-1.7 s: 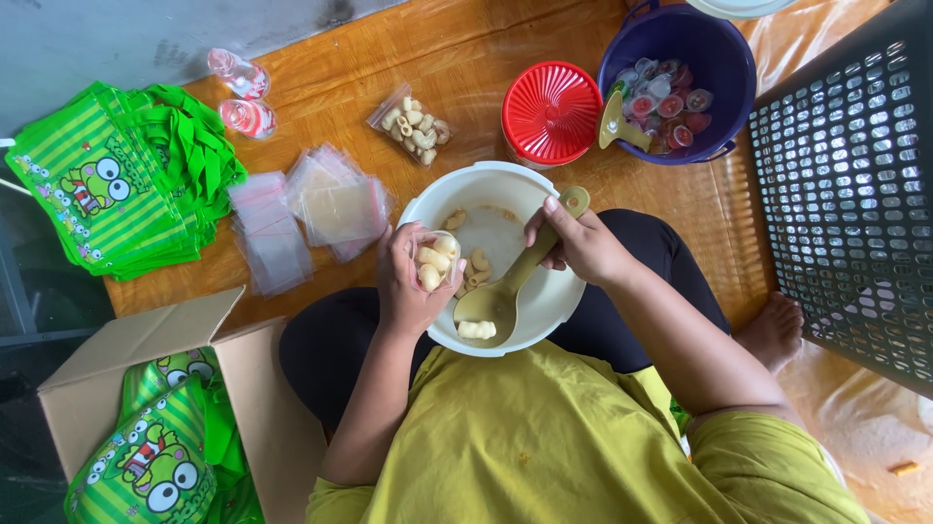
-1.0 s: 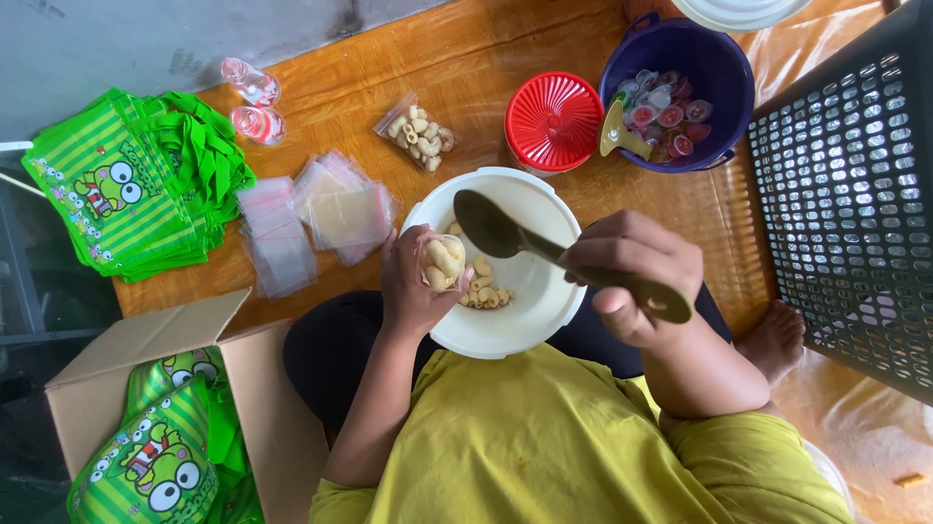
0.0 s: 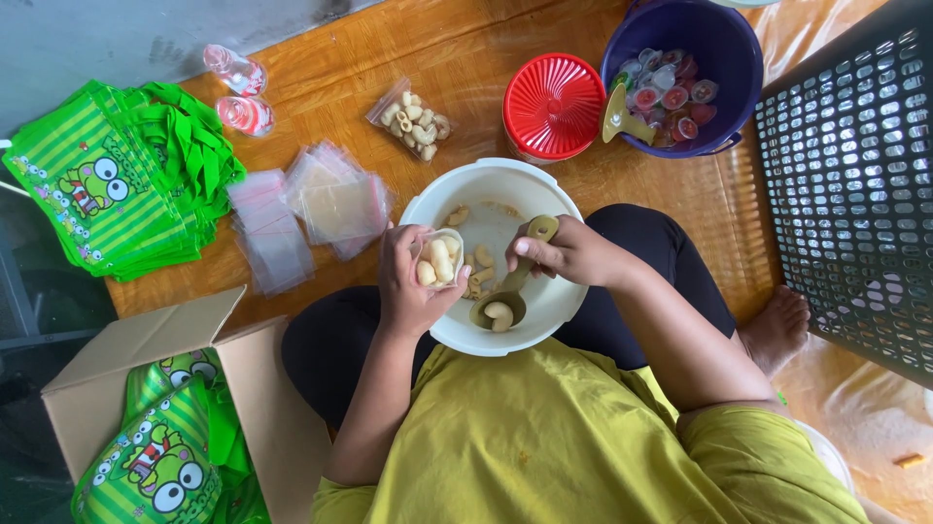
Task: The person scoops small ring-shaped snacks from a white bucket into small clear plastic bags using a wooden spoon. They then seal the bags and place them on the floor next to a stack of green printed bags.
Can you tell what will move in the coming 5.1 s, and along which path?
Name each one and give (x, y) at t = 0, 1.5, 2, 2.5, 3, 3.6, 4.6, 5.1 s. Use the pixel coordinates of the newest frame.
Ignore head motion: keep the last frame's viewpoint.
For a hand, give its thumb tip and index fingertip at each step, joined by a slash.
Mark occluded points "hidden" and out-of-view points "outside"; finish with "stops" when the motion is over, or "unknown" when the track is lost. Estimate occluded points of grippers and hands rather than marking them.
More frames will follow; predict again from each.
olive-brown spoon: (515, 278) (497, 262) (513, 274) (548, 301) stops
small clear zip bag of snacks: (437, 261) (439, 260) (454, 256) (458, 255) (474, 255) (468, 261) (473, 262) (479, 282)
left hand: (466, 269)/(426, 227) (462, 263)/(427, 230) (499, 290)/(422, 234) (486, 268)/(458, 226) (502, 276)/(473, 233) (513, 294)/(475, 238) (486, 271)/(474, 228) (490, 274)/(487, 239)
right hand: (511, 242)/(514, 262) (512, 298)/(507, 284) (459, 285)/(452, 215) (503, 285)/(490, 218) (507, 297)/(502, 252) (500, 271)/(485, 263) (504, 261)/(494, 241) (503, 245)/(494, 238)

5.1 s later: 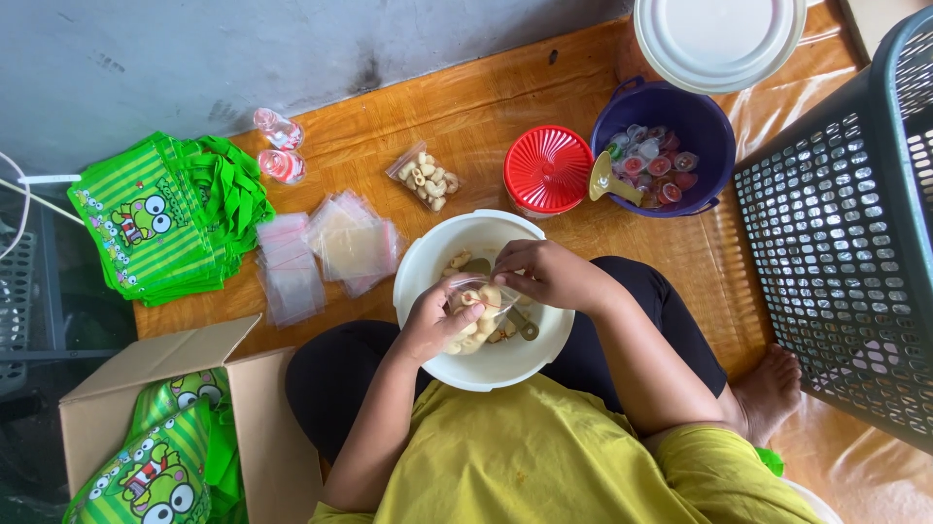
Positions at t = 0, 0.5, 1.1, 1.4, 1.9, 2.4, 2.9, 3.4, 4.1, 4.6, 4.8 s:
small clear zip bag of snacks: (474, 316) (472, 311) (474, 316) (474, 306) (474, 313) (464, 297) stops
left hand: (484, 310)/(484, 278) (476, 302)/(473, 272) (475, 305)/(474, 276) (466, 298)/(470, 277) (479, 300)/(485, 274) (460, 273)/(465, 267) (465, 281)/(462, 277) (466, 285)/(464, 282) (461, 278)/(461, 279) (463, 278)/(467, 280) (446, 278)/(458, 281)
right hand: (496, 282)/(488, 276) (491, 294)/(490, 267) (474, 309)/(455, 288) (486, 314)/(466, 282) (488, 308)/(467, 280) (492, 285)/(495, 275) (493, 281)/(493, 274) (474, 281)/(474, 275) (472, 280)/(477, 273) stops

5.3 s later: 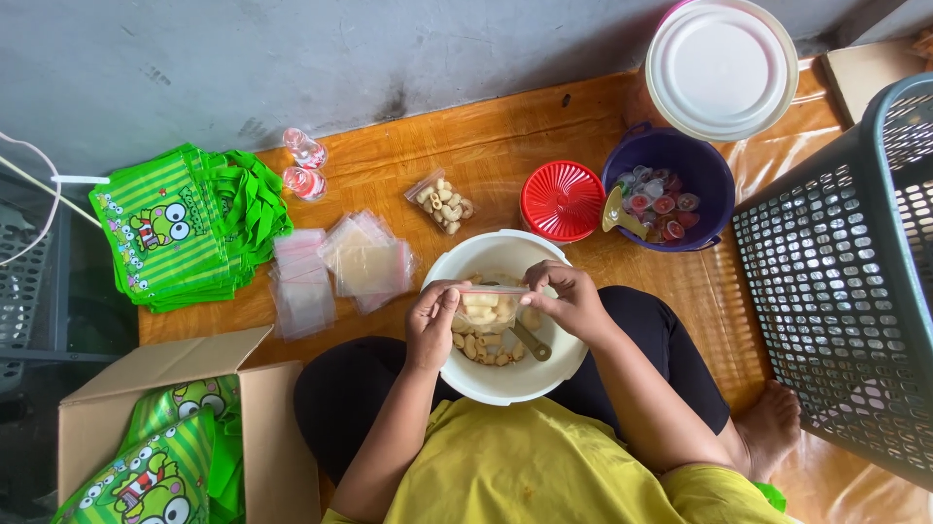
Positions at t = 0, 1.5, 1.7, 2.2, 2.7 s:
small clear zip bag of snacks: (487, 307) (451, 230) stops
empty clear zip bag: hidden (363, 255) (359, 247) (364, 250) (319, 261)
left hand: (455, 290)/(467, 289) (394, 282)/(395, 270) (385, 277)/(387, 290) (393, 279)/(353, 276) (310, 273)/(312, 277)
right hand: (517, 296)/(536, 301) (527, 379)/(538, 370) (526, 374)/(528, 354) (530, 374)/(533, 362) (532, 367)/(544, 371)

